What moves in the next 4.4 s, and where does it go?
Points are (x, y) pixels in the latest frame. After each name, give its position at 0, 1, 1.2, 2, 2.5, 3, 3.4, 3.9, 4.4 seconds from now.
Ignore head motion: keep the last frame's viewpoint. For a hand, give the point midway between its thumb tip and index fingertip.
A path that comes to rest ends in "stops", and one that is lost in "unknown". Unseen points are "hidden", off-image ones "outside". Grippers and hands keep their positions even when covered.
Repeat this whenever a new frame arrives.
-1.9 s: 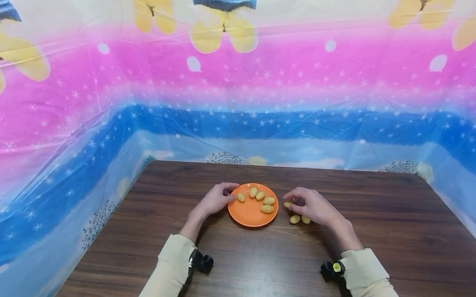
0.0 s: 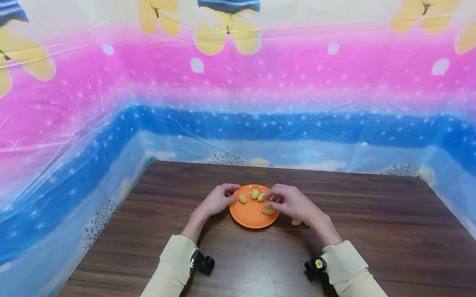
small yellow oval nut: (268, 204) (250, 204) stops
right hand: (260, 199) (242, 200) (242, 200) (248, 197) (259, 194) (271, 195) (277, 195) (282, 196) (286, 199)

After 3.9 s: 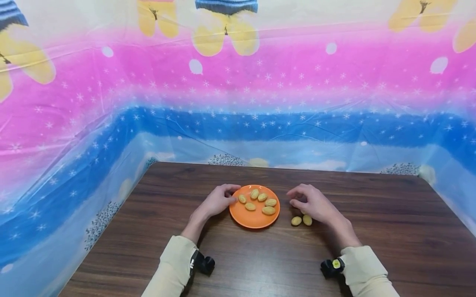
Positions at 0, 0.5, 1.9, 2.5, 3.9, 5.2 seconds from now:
small yellow oval nut: hidden (295, 203) (283, 198) (273, 200) (259, 205) (258, 207)
right hand: (282, 196) (285, 199) (274, 195) (265, 196) (251, 202) (261, 200)

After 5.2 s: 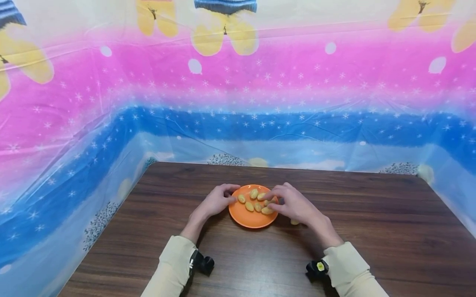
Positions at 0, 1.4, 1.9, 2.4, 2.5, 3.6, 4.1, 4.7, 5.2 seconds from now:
small yellow oval nut: (295, 221) (295, 221) (295, 221) (296, 220) (296, 220) (292, 219) (282, 213) (270, 207) (262, 205)
right hand: (260, 200) (278, 206) (283, 208) (285, 212) (285, 213) (282, 214) (273, 210) (264, 205) (255, 202)

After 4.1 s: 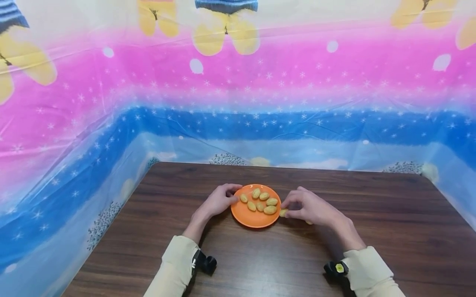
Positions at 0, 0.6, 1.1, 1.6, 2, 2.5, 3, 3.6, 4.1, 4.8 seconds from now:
small yellow oval nut: (284, 213) (272, 207) (264, 204) (254, 204) (247, 205) (244, 207) stops
right hand: (275, 209) (266, 204) (257, 202) (248, 201) (241, 202) (238, 203) (236, 205) (245, 201) (261, 199) (276, 199)

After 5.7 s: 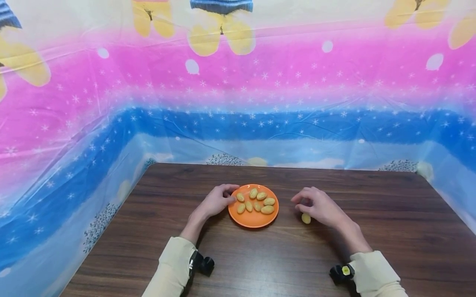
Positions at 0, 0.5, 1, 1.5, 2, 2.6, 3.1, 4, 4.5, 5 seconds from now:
small yellow oval nut: (305, 209) (305, 209) (304, 209) (304, 208) (296, 203) (281, 201) (272, 202) (255, 209) (249, 216) (250, 217)
right hand: (287, 201) (294, 202) (296, 204) (296, 203) (288, 199) (274, 197) (266, 198) (249, 206) (243, 211) (246, 211)

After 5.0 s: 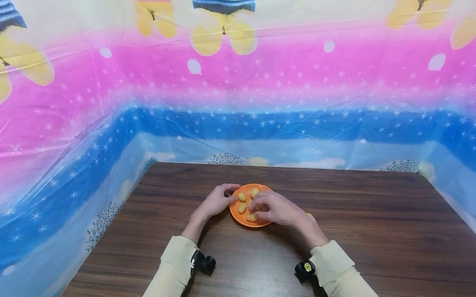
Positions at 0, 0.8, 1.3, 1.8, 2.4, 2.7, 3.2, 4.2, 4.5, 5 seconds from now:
small yellow oval nut: (310, 216) hidden hidden hidden (308, 217) (309, 217) (307, 217) (291, 216) (288, 216) (282, 214)
right hand: (247, 210) (267, 206) (277, 206) (287, 209) (295, 211) (298, 213) (297, 213) (281, 212) (278, 212) (273, 210)

